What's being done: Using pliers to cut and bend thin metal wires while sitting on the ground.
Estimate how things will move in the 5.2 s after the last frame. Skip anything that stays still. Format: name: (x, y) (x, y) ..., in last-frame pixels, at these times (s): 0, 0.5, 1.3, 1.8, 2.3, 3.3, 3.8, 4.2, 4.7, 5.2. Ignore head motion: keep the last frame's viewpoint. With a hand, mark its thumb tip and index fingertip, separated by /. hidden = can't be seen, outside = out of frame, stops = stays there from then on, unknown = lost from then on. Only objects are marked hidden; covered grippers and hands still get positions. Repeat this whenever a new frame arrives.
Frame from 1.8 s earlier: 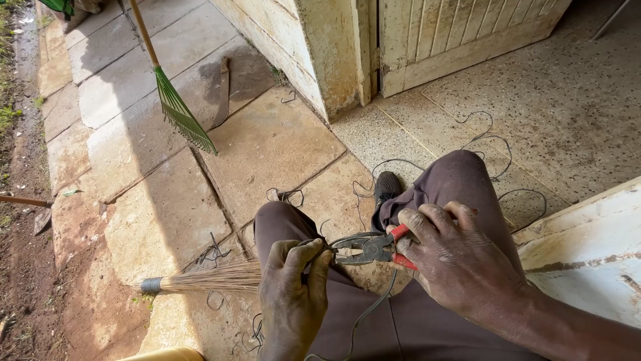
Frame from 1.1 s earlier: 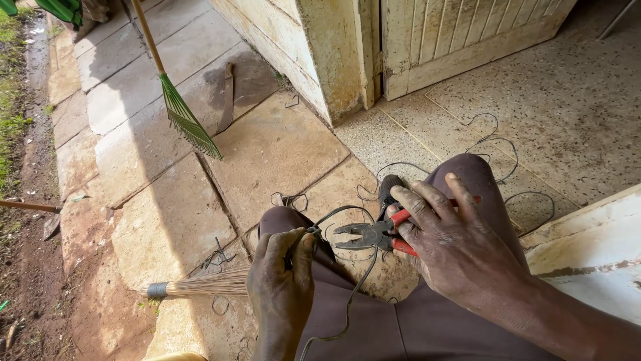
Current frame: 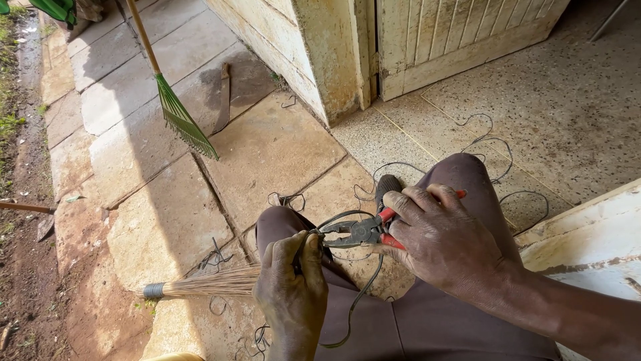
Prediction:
red-handled pliers: (379, 231) (372, 231) (369, 297) (369, 290) (362, 276) (346, 284) (344, 279) (368, 232) (340, 240) (329, 245)
tangled dark wire: (317, 236) (312, 234) (304, 244) (305, 246) (315, 245) (316, 251) (298, 276) (310, 280) (309, 273) (296, 269)
left hand: (312, 239)/(306, 240) (303, 238)/(305, 241) (302, 254)/(297, 248) (307, 259)/(308, 260) (311, 264)/(312, 253) (308, 240)/(313, 248) (288, 236)/(300, 235) (312, 247)/(315, 273) (308, 281)/(302, 273) (289, 264)/(292, 279)
right hand: (400, 239)/(402, 231) (382, 235)/(390, 232) (388, 318)/(375, 349) (388, 290)/(392, 326) (361, 298)/(378, 302) (343, 306)/(362, 302) (343, 297)/(355, 294) (355, 252)/(364, 242) (338, 264)/(338, 265) (328, 267)/(329, 262)

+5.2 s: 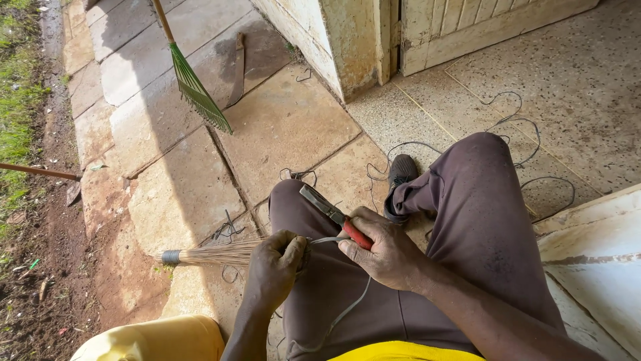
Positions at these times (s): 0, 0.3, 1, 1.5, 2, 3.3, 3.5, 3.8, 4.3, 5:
red-handled pliers: (345, 224) (339, 238) (381, 194) (397, 218) (364, 230) (380, 226) (366, 220) (377, 211) (372, 216) (371, 222)
tangled dark wire: (311, 246) (326, 260) (329, 229) (319, 242) (323, 246) (322, 257) (337, 263) (339, 263) (339, 267) (342, 274)
left hand: (303, 240)/(306, 255) (321, 249)/(322, 263) (320, 231)/(325, 236) (327, 249)/(318, 242) (336, 247)/(320, 249) (317, 240)/(323, 251) (334, 251)/(341, 264) (337, 277)/(338, 242) (333, 274)/(340, 245) (336, 281)/(319, 287)
right hand: (343, 245)/(344, 241) (339, 262)/(343, 248) (369, 218)/(380, 207) (379, 246)/(395, 252) (354, 235)/(347, 245) (363, 228)/(354, 218) (349, 219)/(350, 212) (365, 217)/(363, 208) (360, 225)/(356, 214) (363, 226)/(368, 227)

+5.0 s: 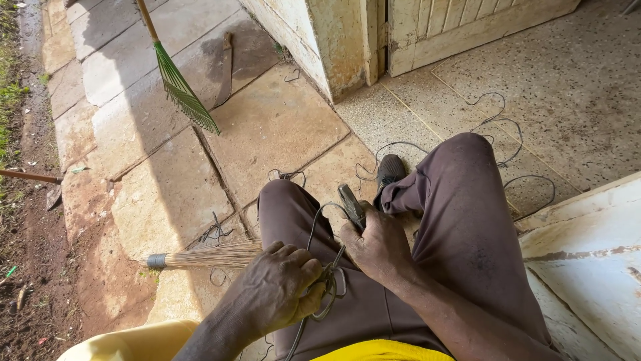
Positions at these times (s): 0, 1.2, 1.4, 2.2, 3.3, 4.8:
red-handled pliers: (359, 221) (362, 218) (357, 223) (357, 234) (374, 222) (372, 229)
tangled dark wire: (330, 273) (337, 269) (340, 266) (322, 259) (334, 248) (334, 248)
left hand: (323, 280)/(307, 286) (324, 283)/(321, 269) (340, 284)/(339, 268) (300, 252)/(304, 261) (327, 252)/(319, 249) (322, 257)/(319, 249)
right hand: (350, 225)/(355, 225) (354, 223)/(358, 214) (348, 231)/(351, 221) (342, 237)/(342, 229) (349, 231)/(358, 218) (348, 235)/(370, 253)

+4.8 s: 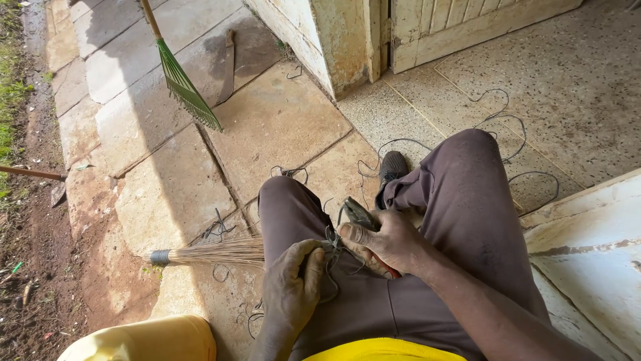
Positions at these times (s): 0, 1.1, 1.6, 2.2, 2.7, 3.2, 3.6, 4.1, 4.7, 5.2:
red-handled pliers: (369, 225) (360, 234) (356, 231) (371, 238) (374, 219) (378, 211) (379, 212) (374, 216) (356, 233) (368, 238)
tangled dark wire: (332, 245) (291, 241) (314, 238) (319, 245) (323, 217) (327, 222) (328, 212) (321, 220) (322, 230) (333, 241)
left hand: (320, 254)/(317, 245) (256, 229)/(267, 230) (290, 237)/(296, 221) (260, 224)/(264, 215) (335, 249)/(290, 184) (316, 229)/(296, 198) (319, 222)/(299, 195) (294, 223)/(287, 195) (294, 222)/(280, 191) (312, 214)/(313, 219)
right hand: (345, 231)/(367, 249) (344, 248)/(340, 247) (337, 253)/(331, 238) (345, 262)/(363, 261) (352, 220)/(359, 234) (354, 211)/(361, 225) (356, 213)/(369, 227) (350, 220)/(355, 230) (329, 246)/(356, 252) (338, 257)/(372, 263)

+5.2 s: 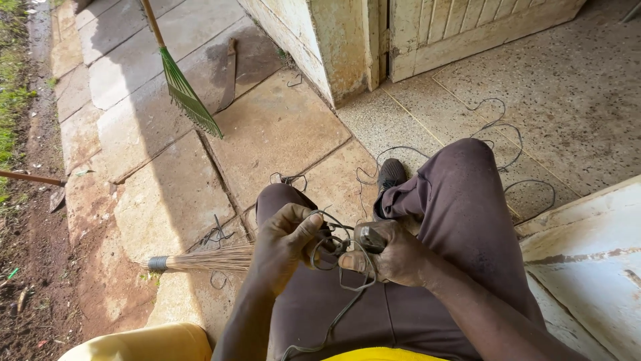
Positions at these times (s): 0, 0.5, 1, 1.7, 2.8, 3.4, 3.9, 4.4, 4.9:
red-handled pliers: (371, 242) (376, 233) (374, 231) (386, 226) (365, 238) (371, 242) (375, 241) (357, 250) (362, 245)
tangled dark wire: (335, 245) (340, 232) (342, 219) (348, 230) (328, 241) (324, 241) (330, 247) stops
left hand: (315, 217)/(316, 222) (318, 222)/(310, 204) (330, 221)/(338, 236) (327, 214)/(322, 228) (302, 233)/(320, 243) (297, 229)/(307, 252) (307, 249)/(320, 217) (322, 259)/(336, 222) (314, 254)/(324, 215)
right hand: (341, 260)/(374, 267) (354, 239)/(356, 252) (352, 238)/(354, 251) (365, 231)/(368, 239) (343, 245)/(335, 243) (338, 246)/(339, 245) (351, 257)/(343, 246) (342, 260)/(356, 262) (338, 247)/(356, 256)

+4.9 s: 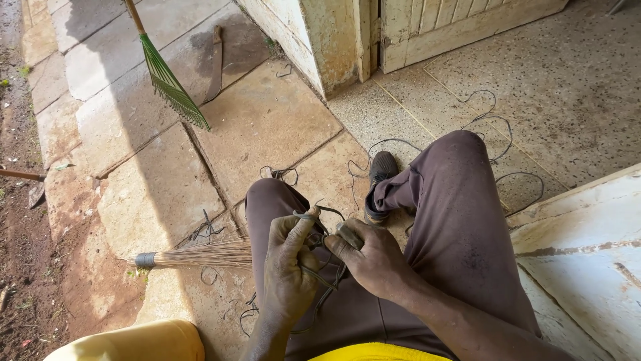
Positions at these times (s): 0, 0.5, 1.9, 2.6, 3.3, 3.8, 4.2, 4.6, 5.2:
red-handled pliers: (354, 240) (368, 231) (366, 236) (383, 229) (376, 232) (379, 229) (378, 227) (374, 225) (349, 241)
tangled dark wire: (322, 239) (326, 236) (326, 235) (340, 232) (337, 231) (338, 231) (338, 230) (336, 227) (331, 230)
left hand: (304, 250)/(315, 210) (308, 245)/(315, 207) (315, 239)/(311, 212) (323, 238)/(326, 205) (328, 222)/(323, 208) (336, 235)/(334, 224) (336, 231)/(323, 231) (331, 230)/(323, 228) (345, 245)/(335, 241)
right hand: (329, 242)/(347, 251) (345, 229)/(345, 236) (343, 235)/(344, 249) (364, 224)/(364, 233) (354, 236)/(356, 242) (357, 229)/(365, 247) (357, 230)/(368, 245) (351, 227)/(353, 232) (340, 249)/(347, 246)

